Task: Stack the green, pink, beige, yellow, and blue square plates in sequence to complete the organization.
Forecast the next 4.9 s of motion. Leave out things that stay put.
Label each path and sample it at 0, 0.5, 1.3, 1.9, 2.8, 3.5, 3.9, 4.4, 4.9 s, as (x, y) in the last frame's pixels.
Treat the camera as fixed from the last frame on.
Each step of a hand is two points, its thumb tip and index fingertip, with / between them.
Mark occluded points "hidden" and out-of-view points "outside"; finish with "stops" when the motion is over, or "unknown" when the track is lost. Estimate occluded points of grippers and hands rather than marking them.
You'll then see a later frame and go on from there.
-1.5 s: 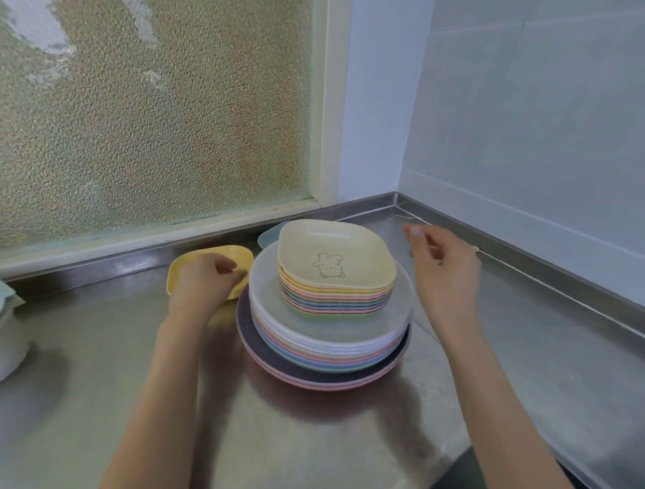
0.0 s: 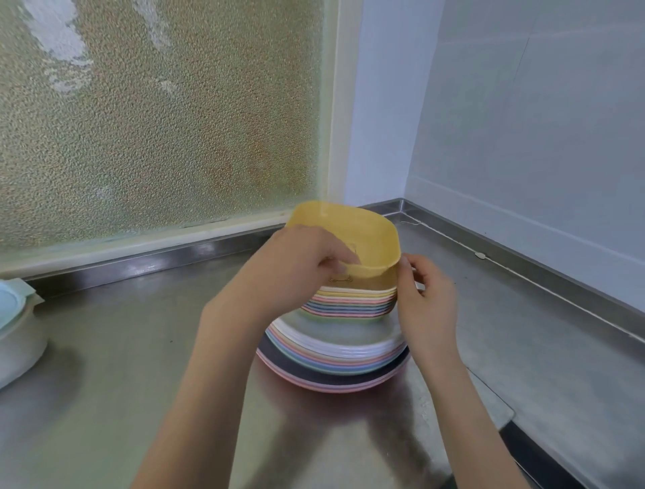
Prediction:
yellow square plate: (345, 238) (352, 255) (341, 258) (341, 258) (341, 258) hidden hidden hidden hidden
blue square plate: hidden hidden (274, 238) (265, 192) (347, 243) (344, 253) (345, 253) (346, 253) (258, 246)
stack of pastel square plates: (348, 297) (348, 297) (348, 297) (348, 297) (348, 297) (348, 297) (348, 297) (343, 298) (258, 291)
stack of round plates: (335, 349) (335, 349) (335, 349) (335, 349) (335, 349) (335, 349) (335, 349) (331, 345) (250, 340)
left hand: (338, 263)/(362, 265) (351, 251)/(361, 259) (269, 265)/(270, 266) (254, 221)/(250, 214) (354, 265)/(342, 262) (308, 215)/(311, 208) (287, 216)/(307, 219) (263, 280)/(286, 280) (173, 290)/(188, 300)
right hand: (404, 260)/(388, 258) (395, 251)/(377, 244) (402, 256)/(377, 251) (400, 258)/(374, 255) (399, 250)/(395, 224) (395, 258)/(391, 230) (435, 263)/(422, 246) (417, 295)/(395, 286) (330, 278)/(317, 275)

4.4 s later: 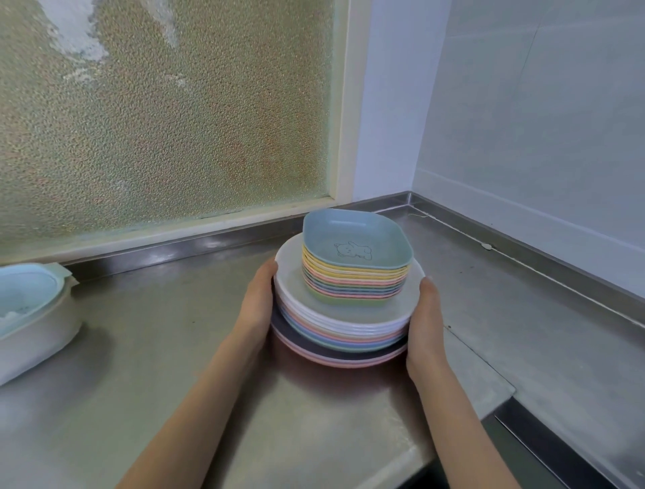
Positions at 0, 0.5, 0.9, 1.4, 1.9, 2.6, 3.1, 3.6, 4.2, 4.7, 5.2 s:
blue square plate: (357, 240) (274, 233) (181, 224) (172, 223) (175, 221) (177, 220) stops
stack of pastel square plates: (355, 281) (274, 275) (183, 263) (177, 262) (183, 259) stops
stack of round plates: (344, 324) (269, 319) (183, 305) (176, 303) (177, 302) (180, 301) (179, 303) (188, 305) stops
left hand: (279, 265)/(301, 266) (197, 273)/(211, 282) (92, 271)/(119, 270) (80, 271)/(82, 256) (66, 296)/(58, 294) (102, 259)/(89, 237) (94, 249)/(100, 248) (117, 231)/(115, 208) (121, 213)/(136, 223) (110, 223)/(119, 201) (112, 219)/(116, 212)
right hand: (425, 279)/(403, 272) (341, 264)/(329, 262) (255, 246)/(240, 245) (248, 246)/(231, 245) (243, 250)/(239, 246) (245, 240)/(253, 230) (244, 233)/(246, 228) (213, 211)/(215, 200) (219, 201)/(221, 212) (208, 194)/(210, 194) (215, 203)/(212, 207)

